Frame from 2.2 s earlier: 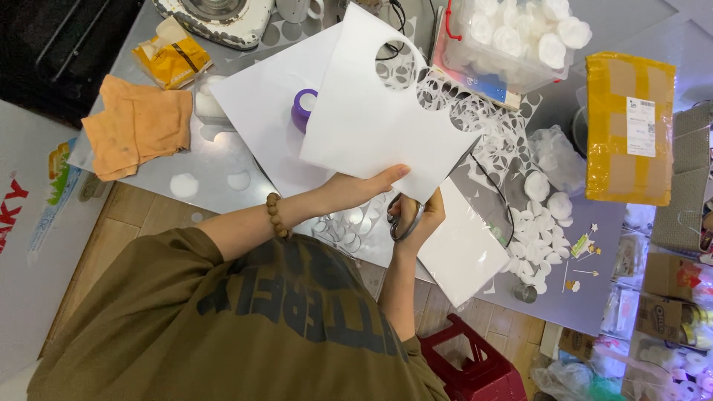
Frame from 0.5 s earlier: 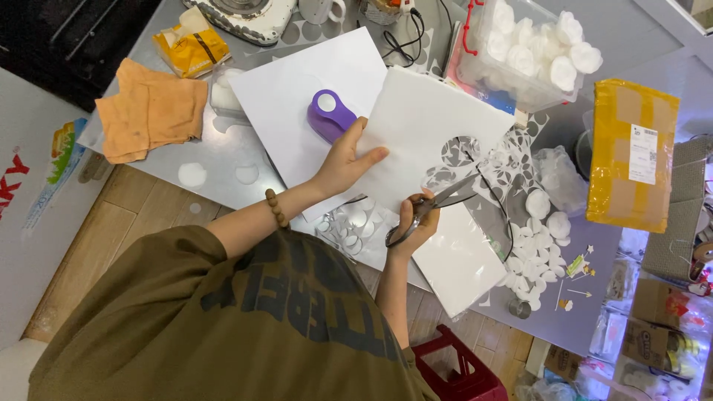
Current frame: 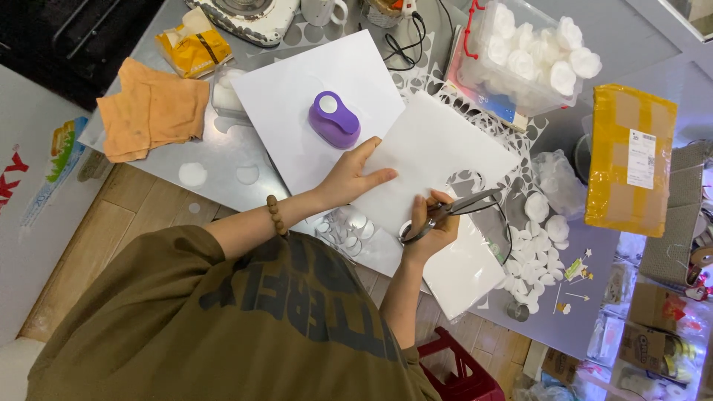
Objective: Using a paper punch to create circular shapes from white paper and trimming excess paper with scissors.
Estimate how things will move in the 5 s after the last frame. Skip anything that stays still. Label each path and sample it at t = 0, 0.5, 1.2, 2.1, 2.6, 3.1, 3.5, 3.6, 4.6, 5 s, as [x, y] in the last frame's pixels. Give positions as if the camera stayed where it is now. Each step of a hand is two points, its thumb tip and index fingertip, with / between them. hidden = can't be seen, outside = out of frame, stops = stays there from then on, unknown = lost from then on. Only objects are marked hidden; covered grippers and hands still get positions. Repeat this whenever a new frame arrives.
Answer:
white paper sheet with cut edges: [429, 156] [422, 156] [406, 77] [430, 96] [440, 107] [448, 122] [443, 133] [443, 133] [417, 97] [417, 126]
metal scissors: [443, 212] [437, 211] [392, 217] [401, 206] [395, 218] [401, 223] [398, 230] [399, 228] [422, 206] [489, 226]
left hand: [396, 175]/[394, 152] [393, 178]/[397, 150] [380, 111]/[373, 73] [399, 121]/[394, 85] [407, 133]/[406, 101] [412, 147]/[412, 115] [408, 156]/[411, 127] [408, 156]/[410, 128] [384, 123]/[387, 82] [386, 135]/[410, 99]
right hand: [419, 196]/[434, 194] [415, 197]/[428, 196] [381, 230]/[382, 201] [390, 220]/[388, 189] [389, 200]/[388, 199] [401, 200]/[400, 198] [408, 190]/[410, 181] [410, 190]/[412, 179] [412, 236]/[406, 203] [492, 265]/[470, 195]

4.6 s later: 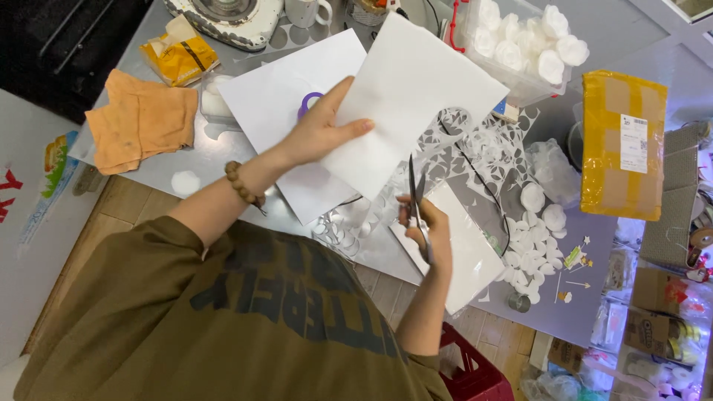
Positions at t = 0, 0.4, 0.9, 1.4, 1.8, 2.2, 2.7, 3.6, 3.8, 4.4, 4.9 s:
white paper sheet with cut edges: [403, 95] [404, 123] [402, 128] [404, 124] [419, 135] [461, 145] [493, 138] [472, 129] [441, 97] [423, 144] [382, 128]
metal scissors: [416, 203] [482, 219] [475, 213] [476, 214] [478, 216] [502, 231] [487, 196] [484, 182] [441, 204] [424, 215] [424, 215]
left hand: [372, 122]/[373, 81] [373, 133]/[395, 97] [374, 137]/[394, 100] [373, 136]/[396, 97] [392, 145]/[417, 106] [435, 146]/[466, 119] [462, 157]/[472, 122] [438, 153]/[444, 119] [416, 127]/[414, 89] [396, 162]/[399, 133] [370, 153]/[363, 122]
right hand: [407, 233]/[400, 201] [485, 257]/[462, 189] [462, 254]/[463, 220] [458, 249]/[470, 228] [461, 253]/[465, 223] [487, 264]/[484, 230] [475, 223]/[460, 190] [469, 208]/[465, 174] [417, 209]/[432, 200] [470, 146]/[463, 143] [461, 142]/[458, 141]

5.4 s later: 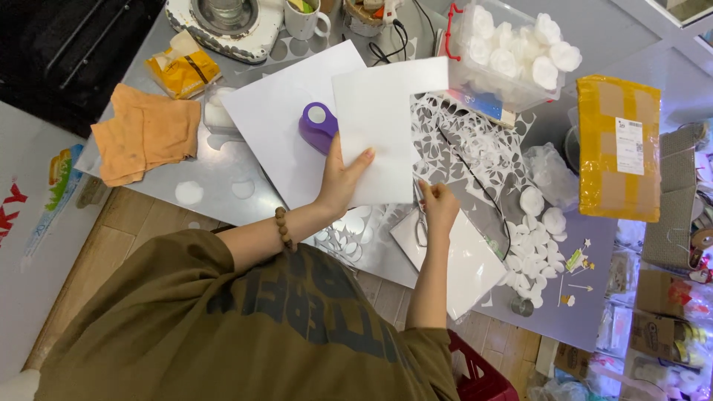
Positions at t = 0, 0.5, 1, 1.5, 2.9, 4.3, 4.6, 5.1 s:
white paper sheet with cut edges: [375, 127] [381, 125] [407, 194] [421, 203] [435, 191] [418, 184] [430, 185] [420, 192]
purple paper punch: [319, 127] [319, 127] [319, 127] [339, 129] [280, 99] [300, 113] stops
stack of white paper circles: hidden hidden hidden hidden [333, 125] hidden [235, 75] hidden
left hand: [371, 150]/[361, 125] [369, 147]/[365, 136] [376, 174]/[382, 163] [350, 144]/[356, 111] [260, 76]/[273, 80] [346, 149]/[353, 144] [241, 81]/[244, 65] [249, 99]/[253, 94]
right hand: [421, 182]/[425, 196] [412, 177]/[423, 166] [460, 218]/[448, 196] [402, 210]/[401, 204] [410, 197]/[413, 192] [392, 190]/[391, 190] [404, 193]/[401, 197] [393, 198]/[395, 199]

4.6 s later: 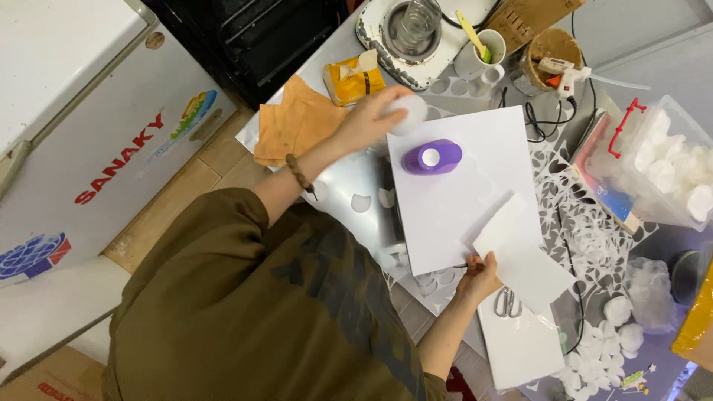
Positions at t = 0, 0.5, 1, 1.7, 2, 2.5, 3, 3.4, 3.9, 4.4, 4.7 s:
white paper sheet with cut edges: [524, 258] [513, 263] [507, 264] [470, 199] [468, 194] [469, 196] [468, 193] [503, 227] [521, 264] [488, 246] [502, 218]
purple paper punch: [432, 157] [432, 157] [432, 157] [449, 140] [461, 149] [468, 151] [468, 152] [501, 166] [511, 174] stops
left hand: [406, 114]/[416, 100] [387, 112]/[392, 108] [396, 113]/[402, 105] [460, 148]/[460, 123] [460, 169]/[461, 138] [466, 165]/[457, 141] [464, 164]/[456, 142] [504, 168]/[510, 128] [495, 239]/[479, 232] [478, 230]/[477, 222] [482, 196]/[482, 191]
right hand: [492, 253]/[487, 255] [482, 255]/[482, 256] [477, 255]/[478, 255] [451, 204]/[454, 201] [445, 202]/[446, 199] [448, 204]/[448, 201] [448, 203]/[443, 203] [484, 236]/[479, 234] [489, 265]/[490, 256] [502, 277]/[499, 267] [499, 260]/[494, 252]

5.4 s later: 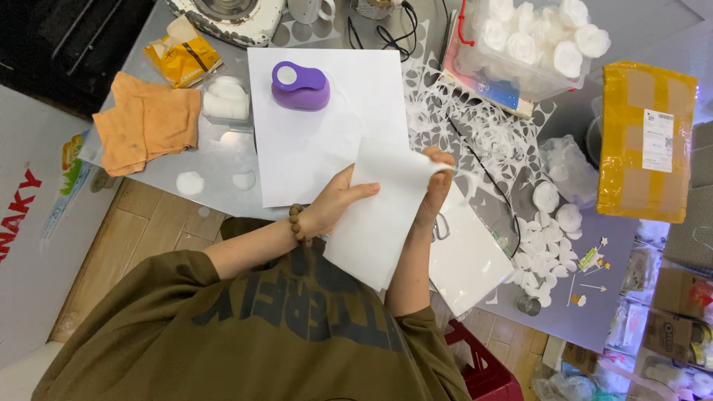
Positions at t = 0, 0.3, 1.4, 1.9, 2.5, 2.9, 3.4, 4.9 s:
white paper sheet with cut edges: [379, 212] [381, 211] [368, 191] [375, 183] [381, 171] [399, 192] [402, 199] [361, 133]
metal scissors: [441, 225] [441, 225] [430, 201] [430, 203] [428, 214] [431, 196] [439, 189] [440, 225]
left hand: [375, 183]/[384, 169] [377, 184]/[386, 169] [369, 177]/[368, 141] [379, 169]/[381, 132] [378, 157]/[374, 121] [397, 177]/[400, 144] [400, 182]/[406, 154] [308, 82]/[306, 60]
right hand: [440, 177]/[433, 155] [452, 192]/[434, 160] [425, 209]/[440, 199] [438, 220]/[448, 209] [409, 226]/[416, 213] [413, 205]/[412, 187] [410, 204]/[413, 193] [371, 141]/[371, 134]

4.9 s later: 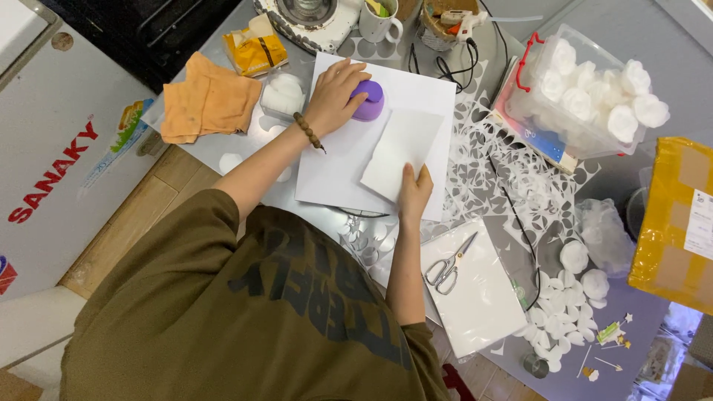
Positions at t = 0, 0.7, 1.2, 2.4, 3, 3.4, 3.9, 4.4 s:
white paper sheet with cut edges: [401, 154] [375, 163] [377, 161] [384, 155] [385, 150] [382, 141] [384, 108] [385, 107]
purple paper punch: [364, 100] [374, 122] [384, 124] [392, 126] [387, 127] [384, 118] stops
left hand: [363, 96]/[366, 76] [378, 127]/[377, 102] [378, 143]/[388, 105] [391, 145]/[401, 99] [388, 145]/[388, 122] [384, 136]/[385, 113] [389, 139]/[391, 106] [392, 135]/[390, 113]
right hand: [409, 164]/[410, 157] [385, 163]/[398, 146] [386, 168]/[402, 150] [399, 177]/[401, 165] [396, 170]/[401, 159] [396, 170]/[396, 160] [400, 148]/[404, 138] [402, 142]/[405, 135]

